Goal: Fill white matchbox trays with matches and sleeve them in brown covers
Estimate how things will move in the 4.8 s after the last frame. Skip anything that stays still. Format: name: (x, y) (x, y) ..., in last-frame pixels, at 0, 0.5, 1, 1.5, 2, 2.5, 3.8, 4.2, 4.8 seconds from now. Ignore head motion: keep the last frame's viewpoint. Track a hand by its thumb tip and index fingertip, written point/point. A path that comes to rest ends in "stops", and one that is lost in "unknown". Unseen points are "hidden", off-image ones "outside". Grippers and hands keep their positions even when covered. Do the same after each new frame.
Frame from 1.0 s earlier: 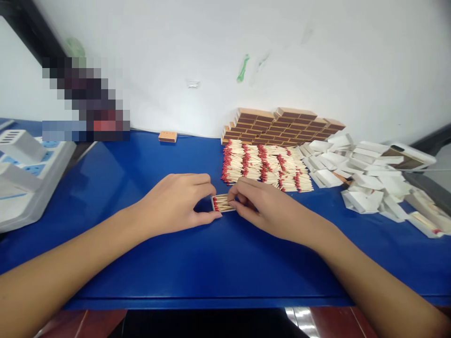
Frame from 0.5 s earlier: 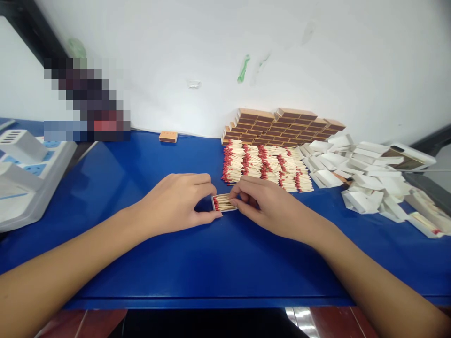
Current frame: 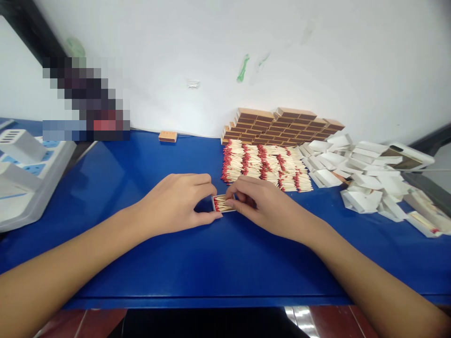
red-tipped match: hidden hidden (239, 184) (238, 185) (235, 186) (226, 195) hidden hidden hidden
right hand: (229, 201)/(229, 203) (233, 203)/(232, 205) (243, 184)/(243, 187) (242, 185)/(246, 190) (241, 185)/(244, 189) (235, 196)/(238, 198) (230, 202)/(230, 204) (229, 203)/(229, 206) (228, 206)/(224, 210)

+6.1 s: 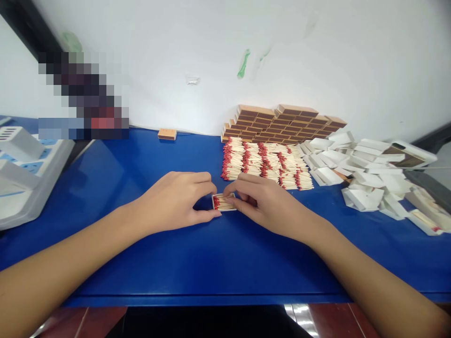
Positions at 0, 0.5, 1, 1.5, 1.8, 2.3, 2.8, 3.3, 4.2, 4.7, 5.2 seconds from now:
white matchbox tray: (224, 202) (223, 202) (220, 193) (219, 191) (216, 188) (221, 177) (222, 178) (218, 186) hidden hidden hidden
brown matchbox cover: hidden hidden (324, 97) (316, 103) (313, 104) (256, 166) (251, 170) (232, 176) (214, 166) (184, 136) (185, 134)
red-tipped match: hidden hidden (250, 169) (252, 182) stops
left hand: (217, 209)/(211, 199) (218, 210)/(212, 199) (217, 203)/(211, 193) (214, 201)/(209, 191) (211, 196)/(208, 187) (216, 187)/(211, 175) (217, 188)/(212, 176) (228, 205)/(214, 182) (212, 180)/(210, 161) (179, 139)/(179, 137) (183, 136)/(182, 131)
right hand: (231, 198)/(226, 200) (230, 195)/(225, 197) (251, 171)/(248, 176) (302, 105)/(310, 113) (316, 103)/(323, 109) (254, 162)/(261, 178) (254, 162)/(262, 184) (246, 175)/(228, 170) (242, 186)/(230, 159) (252, 170)/(246, 167) (280, 154)/(274, 159)

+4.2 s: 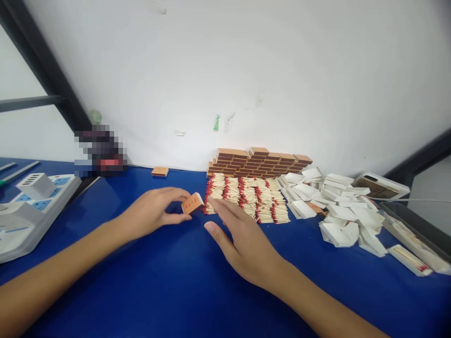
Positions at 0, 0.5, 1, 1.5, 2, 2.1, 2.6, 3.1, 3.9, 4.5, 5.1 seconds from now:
brown matchbox cover: (192, 203) (175, 174) stops
white matchbox tray: hidden hidden hidden (305, 209) (243, 212) (214, 239) (210, 245) (208, 235) stops
left hand: (191, 216)/(191, 198) (170, 177)/(171, 174) (170, 177)/(171, 172) (185, 210)/(186, 212) (196, 228)/(198, 214) (202, 247)/(205, 221) (202, 253)/(200, 239) (202, 242)/(200, 230) stops
right hand: (207, 224)/(202, 199) (226, 206)/(222, 203) (250, 191)/(248, 196) (295, 207)/(311, 213) (245, 220)/(252, 227) (219, 251)/(224, 255) (261, 223)/(256, 221) (251, 224)/(255, 227) (260, 223)/(261, 227) (253, 224)/(257, 228) (255, 224)/(259, 228)

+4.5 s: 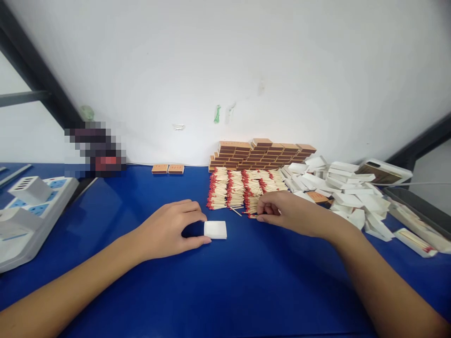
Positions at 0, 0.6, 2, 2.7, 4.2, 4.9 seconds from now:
small bunch of matches: (253, 217) (256, 217) (249, 215) (220, 238) (223, 233) (219, 241)
left hand: (208, 238)/(207, 225) (208, 237)/(208, 224) (211, 239)/(210, 225) (218, 244)/(212, 233) (216, 242)/(213, 229) (214, 243)/(211, 229)
right hand: (260, 217)/(264, 221) (262, 216)/(266, 220) (252, 218)/(258, 221) (221, 242)/(227, 242) (229, 232)/(231, 235) (236, 222)/(236, 227)

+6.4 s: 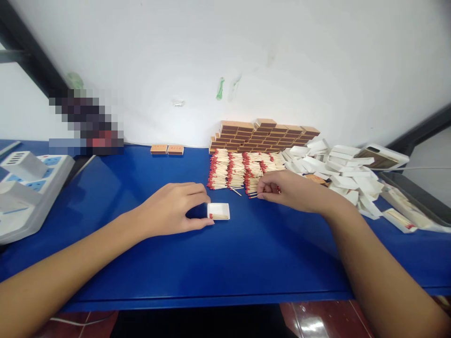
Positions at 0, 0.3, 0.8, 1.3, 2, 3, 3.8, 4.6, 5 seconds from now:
red-tipped match: (235, 192) (235, 192) hidden hidden (235, 190) (235, 192) (238, 189) (219, 207) hidden
red-tipped matches: (255, 196) (253, 196) (233, 201) (219, 212) hidden hidden hidden hidden hidden
right hand: (262, 196)/(262, 200) (260, 196)/(261, 198) (238, 201)/(241, 205) (228, 211)/(227, 213) (238, 192)/(239, 193) (241, 190)/(243, 195) (243, 188)/(243, 191) (228, 204)/(228, 209) (227, 203)/(227, 205)

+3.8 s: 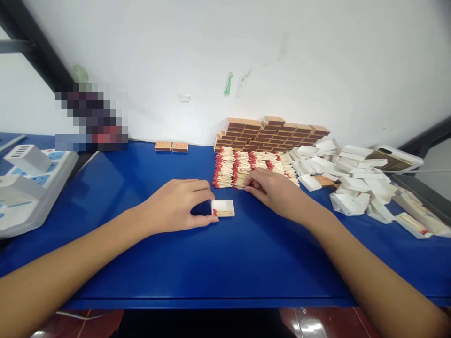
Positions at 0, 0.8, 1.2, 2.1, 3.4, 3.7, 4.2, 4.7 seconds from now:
red-tipped match: (243, 188) (224, 205) hidden hidden hidden hidden hidden hidden
red-tipped matches: hidden hidden hidden (240, 186) (227, 203) stops
right hand: (249, 187)/(249, 189) (234, 202)/(233, 207) (232, 201)/(232, 204) (244, 185)/(243, 189) (230, 202)/(232, 207) stops

